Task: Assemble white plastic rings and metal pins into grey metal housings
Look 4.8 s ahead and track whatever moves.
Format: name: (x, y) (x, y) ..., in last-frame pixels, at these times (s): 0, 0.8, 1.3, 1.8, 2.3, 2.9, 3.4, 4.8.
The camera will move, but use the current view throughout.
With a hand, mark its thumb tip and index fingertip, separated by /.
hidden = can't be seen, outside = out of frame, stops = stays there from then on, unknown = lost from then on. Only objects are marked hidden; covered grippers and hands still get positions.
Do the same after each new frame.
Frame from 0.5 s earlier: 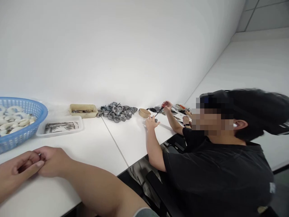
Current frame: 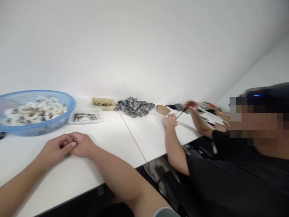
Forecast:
right hand: (66, 151)/(64, 143) (83, 136)/(82, 133) (163, 111)/(165, 113) (157, 113)/(158, 114) (85, 133)/(78, 138) (69, 142)/(61, 140) (69, 142)/(67, 140) (69, 140)/(67, 139)

